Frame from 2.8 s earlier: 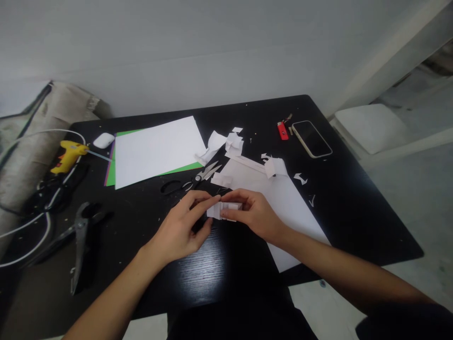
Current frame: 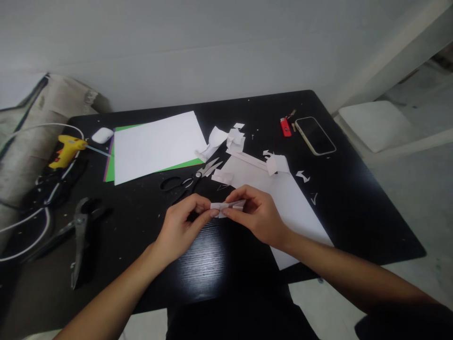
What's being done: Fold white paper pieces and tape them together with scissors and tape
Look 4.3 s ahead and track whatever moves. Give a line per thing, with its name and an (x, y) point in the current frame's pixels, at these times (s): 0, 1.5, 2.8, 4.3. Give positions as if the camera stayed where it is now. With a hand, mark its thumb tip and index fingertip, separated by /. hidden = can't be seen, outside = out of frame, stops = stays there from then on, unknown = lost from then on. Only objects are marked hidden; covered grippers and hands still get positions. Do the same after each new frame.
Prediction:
large folded white paper strip: (229, 208) (213, 202) (216, 209) (200, 200)
left hand: (214, 210)/(210, 211) (213, 210)/(209, 204) (216, 217)/(222, 200) (193, 193)/(186, 189)
right hand: (223, 211)/(226, 203) (220, 213)/(216, 199) (219, 212)/(217, 201) (226, 200)/(223, 198)

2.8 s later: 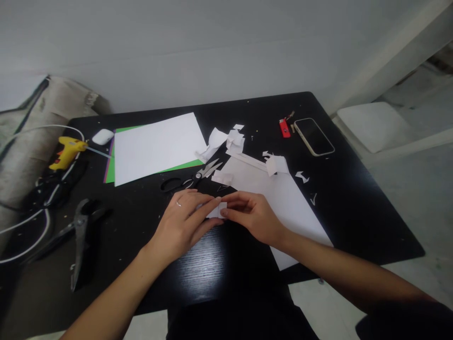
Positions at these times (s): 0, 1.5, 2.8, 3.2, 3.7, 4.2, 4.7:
large folded white paper strip: (217, 210) (200, 200) (213, 225) (220, 220) (227, 221) (228, 229) (223, 225)
small folded white paper piece: hidden (226, 209) (220, 190) stops
left hand: (216, 217)/(223, 200) (193, 194)/(187, 189) (213, 216)/(214, 214) (208, 213)/(209, 208) (217, 218)/(211, 212) (219, 230)/(215, 218) (217, 215)/(216, 212)
right hand: (219, 213)/(218, 201) (227, 201)/(223, 199) (224, 216)/(221, 214) (227, 210)/(226, 209) (225, 211)/(227, 209) (227, 214)/(224, 214) (224, 220)/(224, 208)

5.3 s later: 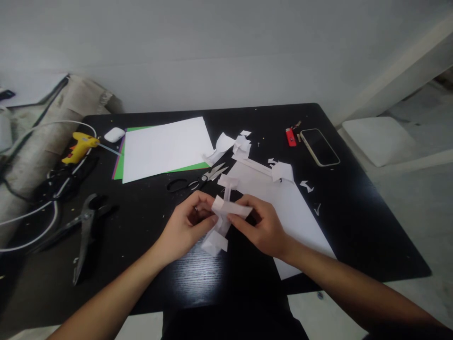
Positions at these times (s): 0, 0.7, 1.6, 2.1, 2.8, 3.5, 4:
large folded white paper strip: (222, 223) (223, 224) (225, 220) (220, 217) (224, 213) (219, 220) (222, 222)
left hand: (220, 217)/(216, 209) (229, 224)/(222, 210) (224, 224)/(221, 213) (220, 224)/(218, 211) (226, 218)/(219, 205) (227, 221)/(222, 206) (227, 227)/(222, 211)
right hand: (229, 216)/(235, 217) (226, 217)/(230, 211) (229, 212)/(229, 208) (228, 205)/(228, 205) (223, 223)/(224, 203) (222, 221)/(227, 212) (223, 218)/(223, 212)

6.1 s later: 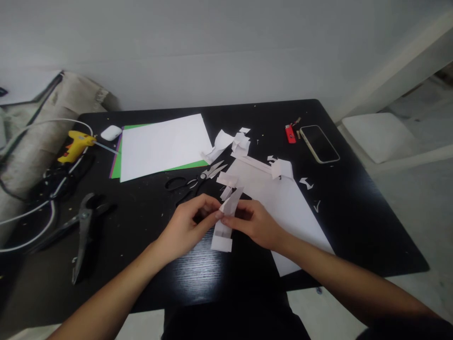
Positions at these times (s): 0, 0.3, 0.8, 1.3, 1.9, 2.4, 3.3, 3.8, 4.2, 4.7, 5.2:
large folded white paper strip: (225, 221) (228, 225) (221, 235) (221, 217) (224, 204) (223, 201) (238, 179) (236, 181) (230, 194) (225, 206) (222, 200)
small folded white paper piece: (226, 193) (226, 193) (226, 193) (226, 193) hidden hidden (229, 191) (219, 190) (213, 198) (221, 198) (223, 203)
left hand: (222, 212)/(221, 210) (225, 217)/(225, 217) (216, 205)/(206, 222) (210, 201)/(203, 181) (217, 208)/(208, 199) (215, 207)/(209, 203) (217, 212)/(227, 201) (211, 202)/(219, 195) (205, 200)/(208, 196) (210, 207)/(220, 203) (218, 206)/(214, 206)
right hand: (220, 220)/(218, 216) (222, 227)/(222, 227) (219, 241)/(223, 243) (218, 232)/(219, 226) (222, 220)/(220, 213) (221, 226)/(221, 211) (238, 191)/(239, 178) (237, 196)/(233, 186) (229, 210)/(225, 193) (225, 215)/(228, 194) (224, 215)/(226, 193)

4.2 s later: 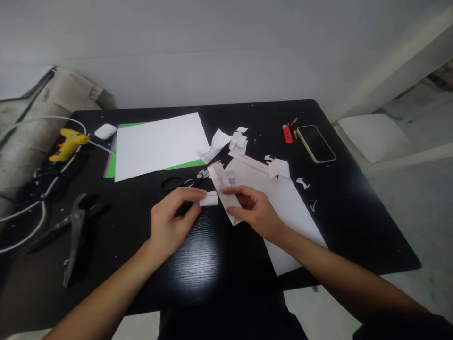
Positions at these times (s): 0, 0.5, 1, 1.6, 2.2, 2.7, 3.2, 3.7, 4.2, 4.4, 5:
large folded white paper strip: (226, 194) (221, 206) (219, 200) (216, 207) (224, 198) (221, 203) (223, 211) (229, 216) (223, 215) (219, 216) (220, 208)
small folded white paper piece: (209, 198) (218, 198) (219, 203) (213, 203) (205, 198) (208, 193) stops
left hand: (201, 200)/(205, 196) (206, 207)/(216, 203) (214, 206)/(211, 206) (221, 210)/(216, 205) (201, 203)/(202, 189) (208, 209)/(217, 198) (208, 211)/(218, 205) (203, 216)/(218, 209) (216, 210)/(214, 200) (214, 205)/(212, 207) (210, 198)/(208, 205)
right hand: (225, 210)/(222, 193) (221, 215)/(224, 194) (220, 215)/(223, 193) (218, 219)/(218, 198) (223, 207)/(227, 194) (220, 213)/(225, 198) (225, 208)/(223, 193) (239, 183)/(230, 197) (223, 207)/(227, 199) (218, 216)/(223, 197) (218, 218)/(219, 202)

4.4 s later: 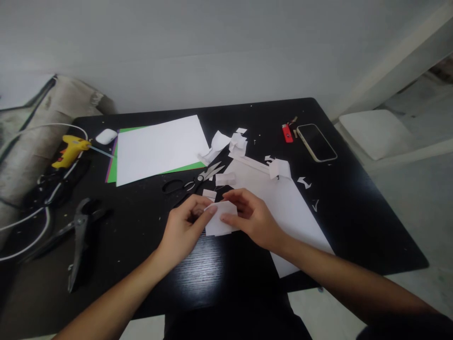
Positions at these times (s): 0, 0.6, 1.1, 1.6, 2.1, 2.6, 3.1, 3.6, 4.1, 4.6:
large folded white paper strip: (221, 218) (221, 211) (228, 202) (233, 201) (227, 209) (222, 217) (227, 200) (227, 202) (224, 210) (219, 221)
small folded white paper piece: (210, 195) (210, 195) (210, 199) (206, 208) (207, 208) (209, 209) (211, 209) (205, 198) (208, 206) (215, 211)
left hand: (215, 207)/(213, 209) (211, 201)/(209, 208) (208, 206)/(215, 190) (209, 208)/(210, 210) (213, 207)/(212, 201) (206, 203)/(213, 208) (213, 211)/(211, 202) (205, 202)/(200, 201) (213, 204)/(210, 207) (216, 212)/(211, 213)
right hand: (219, 219)/(223, 200) (219, 221)/(220, 205) (230, 202)/(230, 193) (229, 202)/(232, 193) (224, 212)/(230, 200) (233, 211)/(222, 210) (230, 204)/(228, 197) (230, 200)/(227, 195) (225, 210)/(222, 197) (219, 225)/(218, 203)

